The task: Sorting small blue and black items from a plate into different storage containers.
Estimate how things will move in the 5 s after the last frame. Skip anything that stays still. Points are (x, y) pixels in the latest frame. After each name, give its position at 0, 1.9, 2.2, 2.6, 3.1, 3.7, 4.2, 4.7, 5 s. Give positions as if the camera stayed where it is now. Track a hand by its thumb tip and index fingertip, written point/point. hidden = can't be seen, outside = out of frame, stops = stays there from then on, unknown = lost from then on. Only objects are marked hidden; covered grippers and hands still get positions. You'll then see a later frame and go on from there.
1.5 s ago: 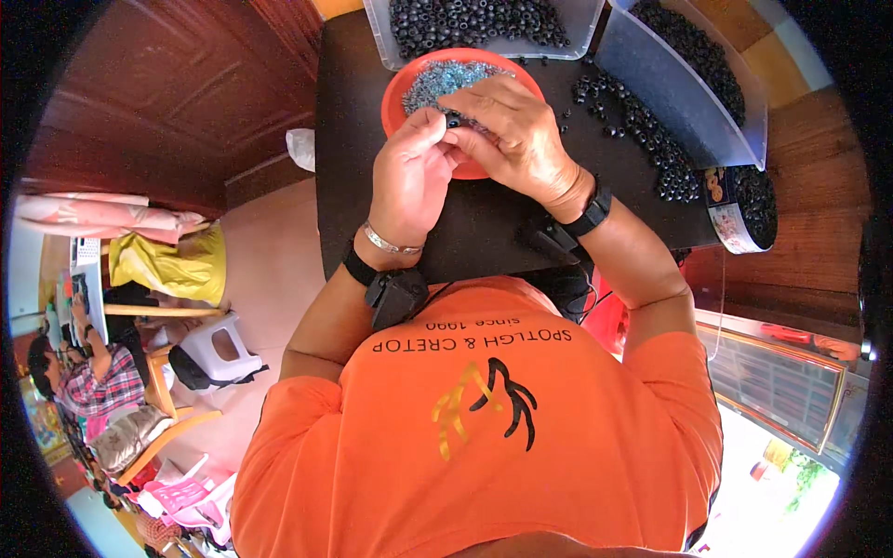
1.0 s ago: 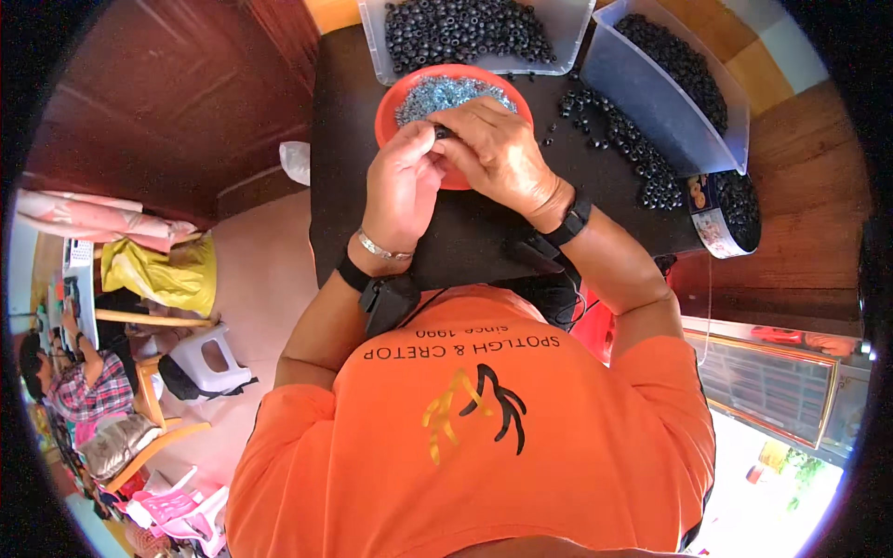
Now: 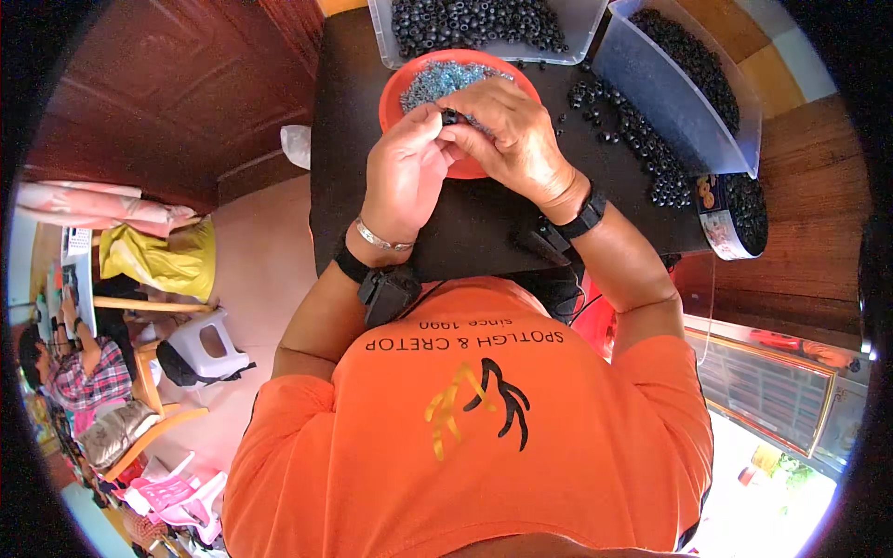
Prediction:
right hand: (451, 135)/(449, 105) (576, 97)/(572, 88) (575, 95)/(578, 88) (572, 74)/(574, 70) (474, 124)/(463, 102) (471, 133)/(463, 102) (470, 135)/(466, 108) (465, 136)/(464, 112) (467, 137)/(462, 105)

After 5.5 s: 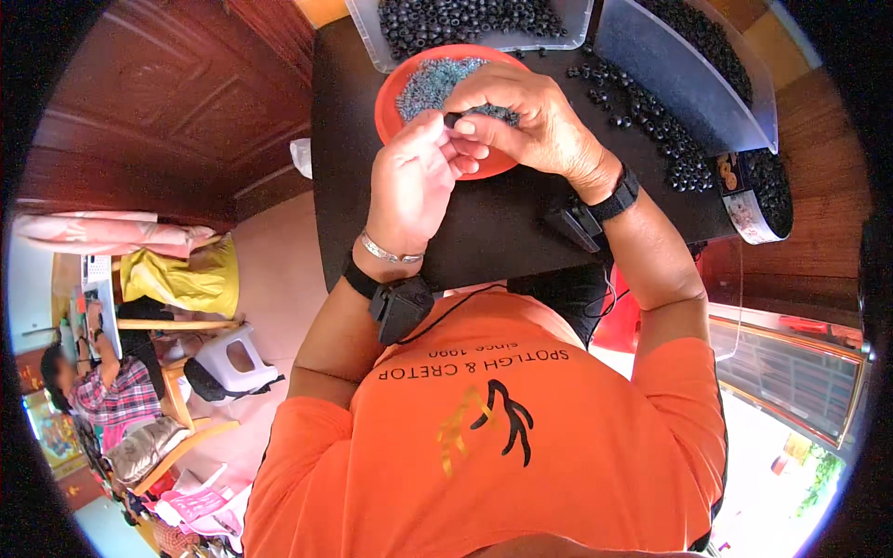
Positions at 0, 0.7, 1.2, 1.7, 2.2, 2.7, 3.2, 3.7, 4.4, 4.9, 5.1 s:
black plastic bead: (451, 120) (454, 120) (459, 122) (457, 122) (407, 105) (402, 104) (443, 114) (459, 120) (431, 113) (416, 109) (420, 110)
left hand: (431, 116)/(456, 118) (431, 117)/(456, 117) (436, 120)/(456, 117) (435, 118)/(456, 119) (391, 108)/(414, 107) (386, 108)/(409, 105) (420, 115)/(440, 116) (447, 120)/(463, 115) (412, 113)/(440, 117) (400, 111)/(426, 113) (403, 110)/(430, 114)
right hand: (465, 134)/(457, 111) (464, 135)/(458, 109) (465, 137)/(453, 110) (465, 141)/(458, 110) (490, 124)/(484, 115) (469, 144)/(460, 137) (484, 111)/(485, 103) (479, 124)/(484, 125) (495, 76)/(500, 63) (575, 100)/(574, 89) (566, 94)/(565, 84)

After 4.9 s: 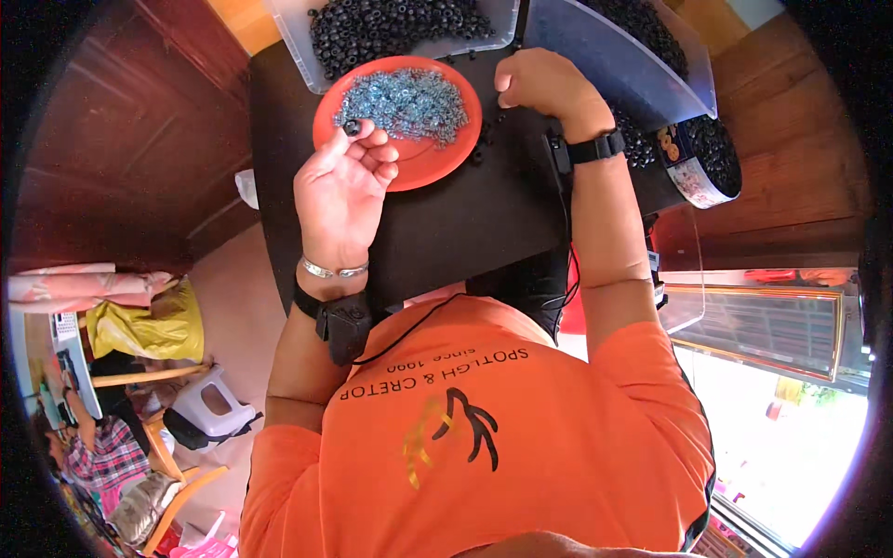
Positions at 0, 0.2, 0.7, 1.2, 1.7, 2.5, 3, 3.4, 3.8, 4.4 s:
black plastic bead: (352, 127) (356, 127) (378, 133) (388, 134) (388, 135) (389, 135) (389, 131) (392, 138) stops
small black cap: hidden hidden (420, 106) (410, 106) (392, 125) hidden hidden hidden hidden hidden
left hand: (337, 130)/(362, 129) (339, 129)/(366, 130) (360, 132)/(387, 137) (367, 135)/(392, 140) (371, 135)/(392, 138) (369, 135)/(397, 137) (369, 133)/(388, 137) (366, 131)/(380, 138) (375, 135)/(392, 141) (371, 133)/(394, 141)
right hand: (509, 97)/(507, 86) (500, 93)/(497, 83) (428, 107)/(406, 102) (419, 113)/(410, 100) (401, 140)/(397, 119) (402, 139)/(393, 126) (399, 151)/(394, 119) (404, 154)/(400, 119) stops

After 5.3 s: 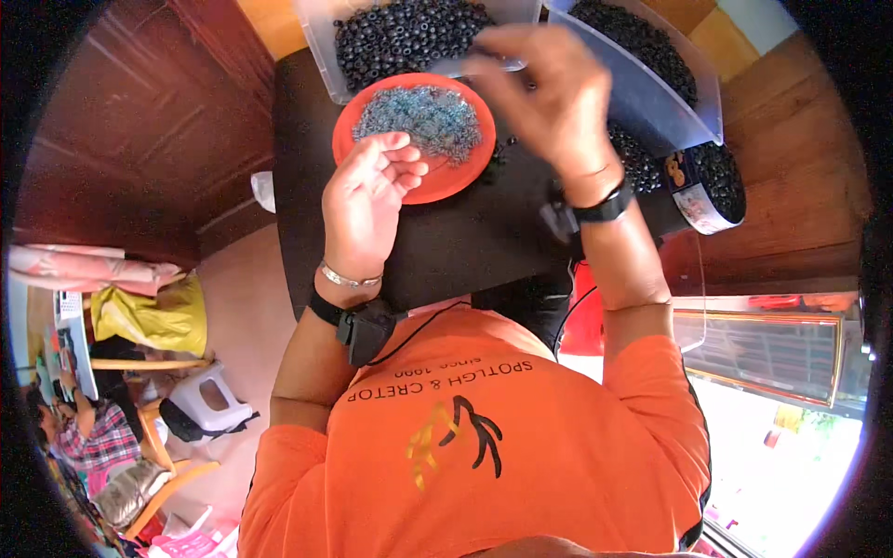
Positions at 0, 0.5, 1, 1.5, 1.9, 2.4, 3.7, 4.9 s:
left hand: (371, 144)/(400, 142) (374, 141)/(395, 142) (377, 142)/(400, 146) (378, 144)/(402, 148) (379, 144)/(400, 149) (397, 144)/(418, 148) stops
right hand: (479, 67)/(494, 45) (528, 49)/(527, 37) (523, 92)/(524, 83) (541, 69)/(539, 61) (530, 81)/(531, 71) (435, 145)/(412, 112) (427, 158)/(411, 136) (428, 162)/(415, 140)

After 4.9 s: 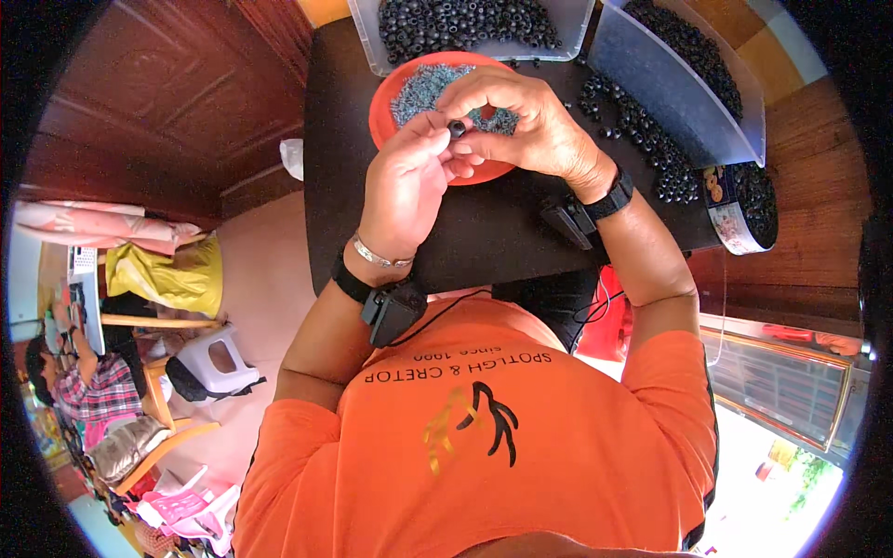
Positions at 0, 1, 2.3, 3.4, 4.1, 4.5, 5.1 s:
black plastic bead: (456, 128) (393, 110) (398, 111) (448, 125) (453, 133) (450, 131) (434, 124)
left hand: (438, 127)/(457, 125) (381, 112)/(402, 110) (385, 114)/(405, 111) (428, 126)/(450, 127) (440, 129)/(454, 135) (436, 127)/(451, 135) (416, 119)/(443, 129)
right hand: (465, 145)/(453, 121) (476, 131)/(470, 122) (490, 114)/(478, 105) (471, 120)/(476, 114) (469, 135)/(472, 124) (463, 130)/(468, 121) (446, 133)/(440, 118)

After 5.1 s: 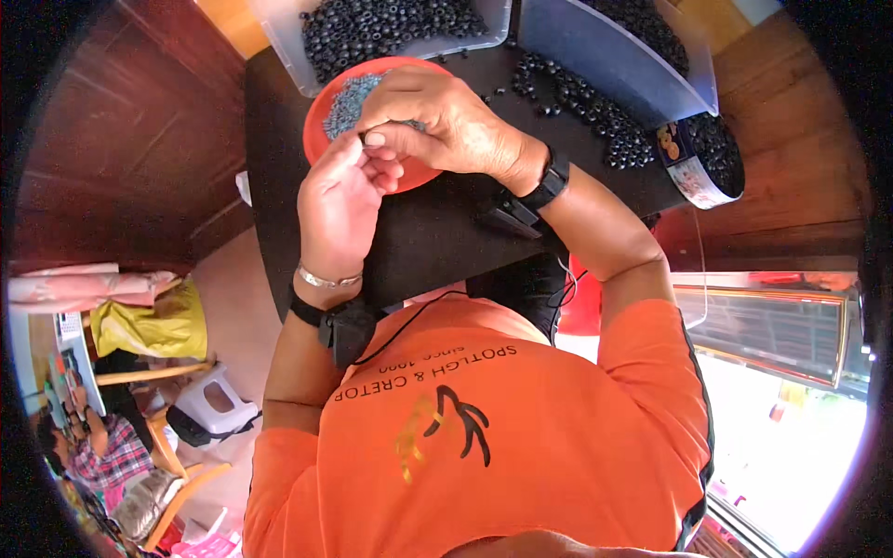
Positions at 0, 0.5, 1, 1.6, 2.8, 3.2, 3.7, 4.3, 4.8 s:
black plastic bead: (363, 138) (360, 133) (374, 132) (379, 136) (383, 140) (385, 139) (389, 143) (387, 142) (376, 137)
small black cap: hidden hidden (456, 75) (385, 121) (394, 129) (392, 130) (390, 134) (389, 134) hidden
left hand: (344, 137)/(372, 141) (339, 138)/(363, 136) (353, 137)/(370, 137) (357, 138)/(381, 139) (362, 142)/(388, 143) (363, 140)/(388, 144) (369, 144)/(395, 148) (365, 143)/(392, 147) (355, 139)/(373, 136)
right hand: (374, 145)/(365, 131) (499, 57)/(494, 48) (466, 80)/(457, 75) (393, 116)/(377, 118) (404, 130)/(395, 120) (405, 132)/(395, 121) (405, 140)/(399, 130) (405, 140)/(393, 128) (383, 155)/(373, 127)

